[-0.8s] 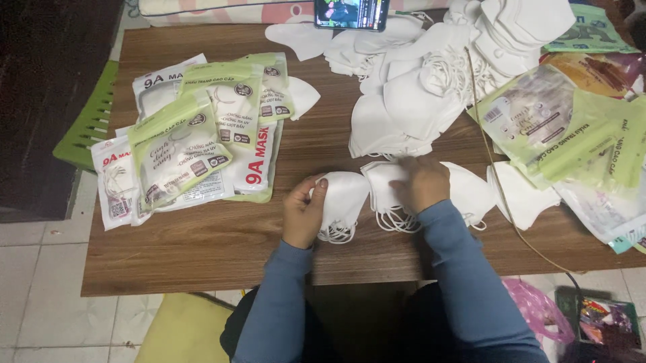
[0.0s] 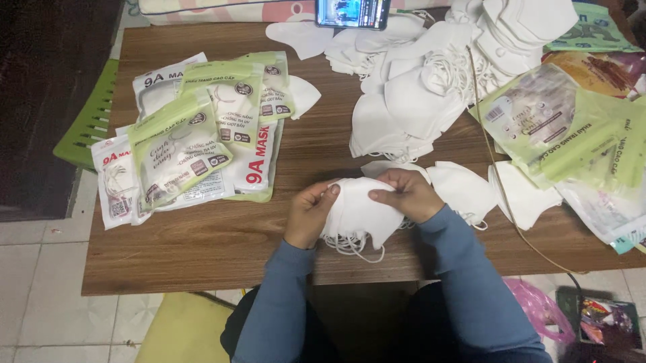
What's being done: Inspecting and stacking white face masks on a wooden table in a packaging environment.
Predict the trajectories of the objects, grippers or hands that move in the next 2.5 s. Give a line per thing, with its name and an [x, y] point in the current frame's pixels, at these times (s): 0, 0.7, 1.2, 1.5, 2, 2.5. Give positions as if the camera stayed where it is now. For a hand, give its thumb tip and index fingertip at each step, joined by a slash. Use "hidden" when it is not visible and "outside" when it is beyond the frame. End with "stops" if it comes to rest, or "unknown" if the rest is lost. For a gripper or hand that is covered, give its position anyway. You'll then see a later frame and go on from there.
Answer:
white face mask: [365, 208] [351, 201] [349, 197] [348, 197] [344, 194] hidden
white face mask: [392, 172] [392, 172] [391, 180] [390, 181] [392, 186] [366, 206]
left hand: [339, 186]/[343, 180] [335, 186]/[336, 179] [329, 183]/[331, 177] [329, 182]/[330, 176] [325, 180]/[327, 175] [337, 185]/[339, 180]
right hand: [369, 195]/[372, 189] [372, 181]/[379, 171] [392, 186]/[405, 162] [390, 187]/[405, 161] [394, 182]/[406, 168] [368, 210]/[373, 194]

